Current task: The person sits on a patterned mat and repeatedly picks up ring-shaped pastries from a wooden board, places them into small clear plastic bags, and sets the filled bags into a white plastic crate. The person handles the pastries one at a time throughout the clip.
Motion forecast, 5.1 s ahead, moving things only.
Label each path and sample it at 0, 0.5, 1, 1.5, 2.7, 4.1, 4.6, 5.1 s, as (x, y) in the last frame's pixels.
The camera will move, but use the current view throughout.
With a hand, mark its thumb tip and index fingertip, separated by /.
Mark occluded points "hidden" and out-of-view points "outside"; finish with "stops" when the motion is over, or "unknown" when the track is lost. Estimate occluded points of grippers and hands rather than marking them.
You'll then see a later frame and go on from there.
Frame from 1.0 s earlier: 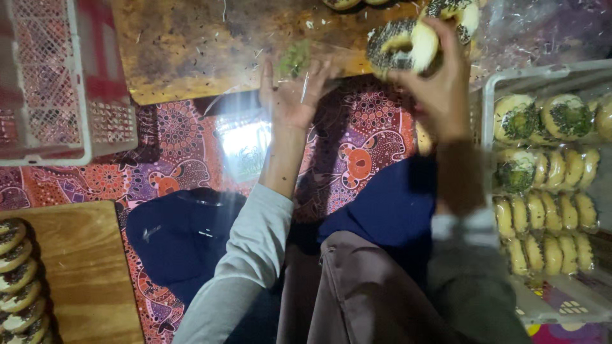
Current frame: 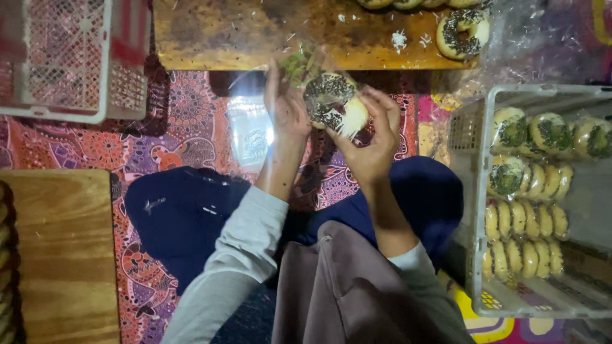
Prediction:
ring pastry with chocolate sprinkles and cream: (337, 103) (311, 77) (234, 157) (207, 224) (203, 253) (189, 226) (310, 145) (313, 149)
clear plastic bag with green logo: (304, 75) (309, 75) (233, 157) (201, 215) (199, 245) (190, 227) (310, 145) (314, 149)
left hand: (280, 62)/(298, 46) (327, 119)/(310, 102) (247, 186)/(235, 168) (207, 234)/(182, 217) (164, 237)/(172, 230) (165, 254)/(171, 262) (252, 143)/(247, 134) (255, 131)/(240, 115)
right hand: (329, 125)/(355, 90) (318, 108)/(337, 72) (249, 172)/(242, 151) (194, 206)/(192, 190) (167, 245)/(164, 239) (196, 220)/(209, 222) (312, 133)/(313, 131) (263, 123)/(266, 117)

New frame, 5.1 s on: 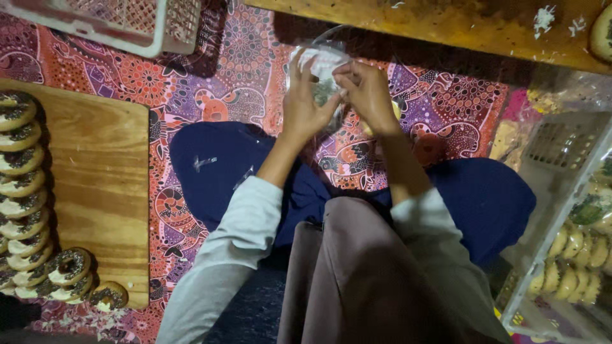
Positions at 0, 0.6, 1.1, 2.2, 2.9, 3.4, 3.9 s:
ring pastry with chocolate sprinkles and cream: hidden hidden hidden (325, 62) (221, 209) (231, 201) (223, 175)
clear plastic bag with green logo: (323, 81) (404, 11) outside (322, 62) (208, 197) (227, 194) (223, 174)
left hand: (327, 86)/(317, 65) (388, 34)/outside outside (346, 135)/(342, 111) (203, 188)/(207, 180) (175, 188)/(171, 179) (201, 191)/(207, 202)
right hand: (336, 78)/(338, 71) (397, 62)/(405, 15) unknown

